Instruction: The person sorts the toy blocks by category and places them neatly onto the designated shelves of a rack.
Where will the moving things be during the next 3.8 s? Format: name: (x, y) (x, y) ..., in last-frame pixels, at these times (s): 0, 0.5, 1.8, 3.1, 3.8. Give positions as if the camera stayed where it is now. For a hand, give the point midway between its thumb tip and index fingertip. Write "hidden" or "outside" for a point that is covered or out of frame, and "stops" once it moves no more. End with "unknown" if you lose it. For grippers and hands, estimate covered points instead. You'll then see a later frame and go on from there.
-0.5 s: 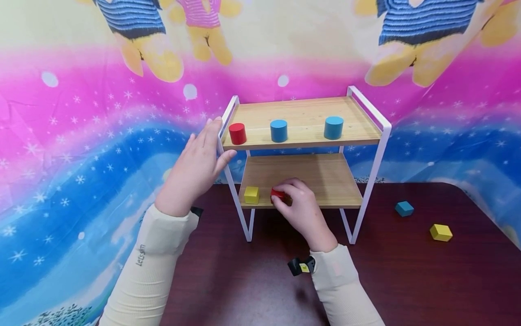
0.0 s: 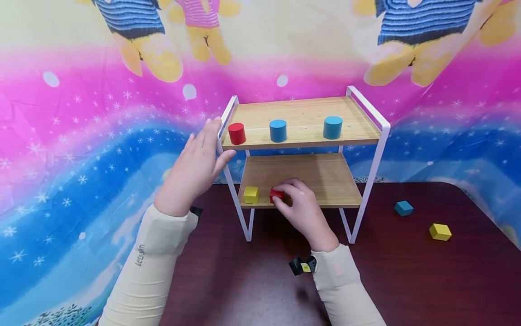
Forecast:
right hand: (275, 196) (279, 195) (327, 202) (392, 189) (427, 195)

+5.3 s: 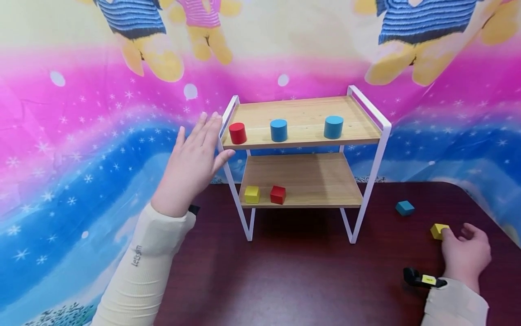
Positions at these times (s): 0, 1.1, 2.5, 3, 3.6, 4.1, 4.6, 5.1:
yellow cube: (440, 232) (441, 232) (431, 225) (426, 214) (418, 204) (417, 202) (418, 200) (407, 196)
right hand: (463, 226) (451, 229) (440, 223) (434, 213) (426, 204) (425, 201) (426, 198) (415, 193)

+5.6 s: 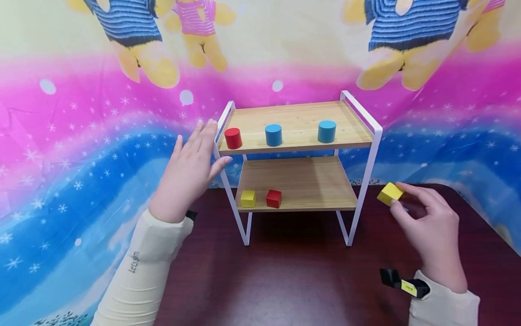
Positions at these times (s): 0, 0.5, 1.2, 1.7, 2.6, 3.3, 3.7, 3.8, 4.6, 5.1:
yellow cube: (389, 195) (377, 196) (357, 196) (344, 196) (323, 194) (309, 198) (305, 198) stops
right hand: (399, 192) (387, 194) (365, 196) (353, 196) (331, 195) (316, 198) (311, 198) (309, 198) stops

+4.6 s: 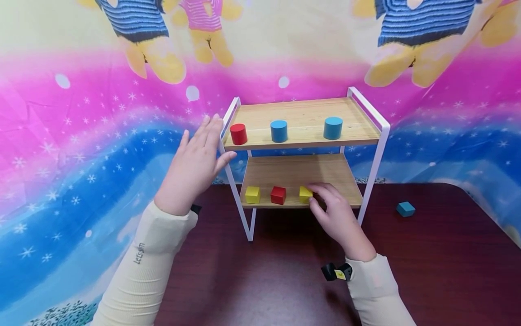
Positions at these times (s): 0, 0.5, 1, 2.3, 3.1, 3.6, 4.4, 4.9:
right hand: (311, 193) (313, 193) (317, 192) (367, 185) (394, 184) (405, 189) (409, 203) (413, 209)

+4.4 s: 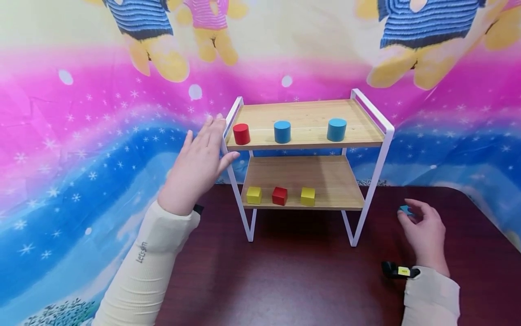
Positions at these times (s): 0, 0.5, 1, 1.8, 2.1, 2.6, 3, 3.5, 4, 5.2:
teal cube: (405, 211) (405, 211) (405, 211) (405, 211) (405, 211) (406, 210) (405, 210) (401, 211) (393, 214) (383, 206)
right hand: (408, 205) (412, 210) (416, 215) (417, 217) (416, 213) (415, 209) (415, 210) (410, 210) (401, 211) (392, 205)

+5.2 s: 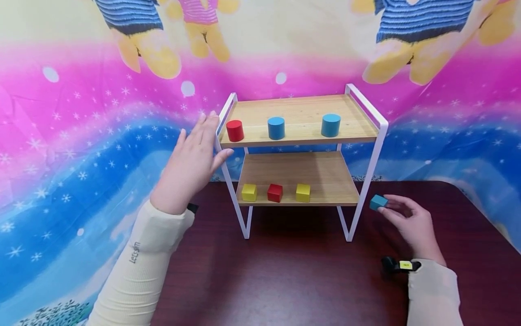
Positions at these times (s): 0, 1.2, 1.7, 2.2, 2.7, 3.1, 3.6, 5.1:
teal cube: (379, 203) (384, 199) (388, 197) (385, 197) (377, 197) (374, 198) (363, 201) (332, 193)
right hand: (388, 202) (395, 199) (400, 196) (397, 195) (389, 196) (384, 198) (373, 200) (340, 194)

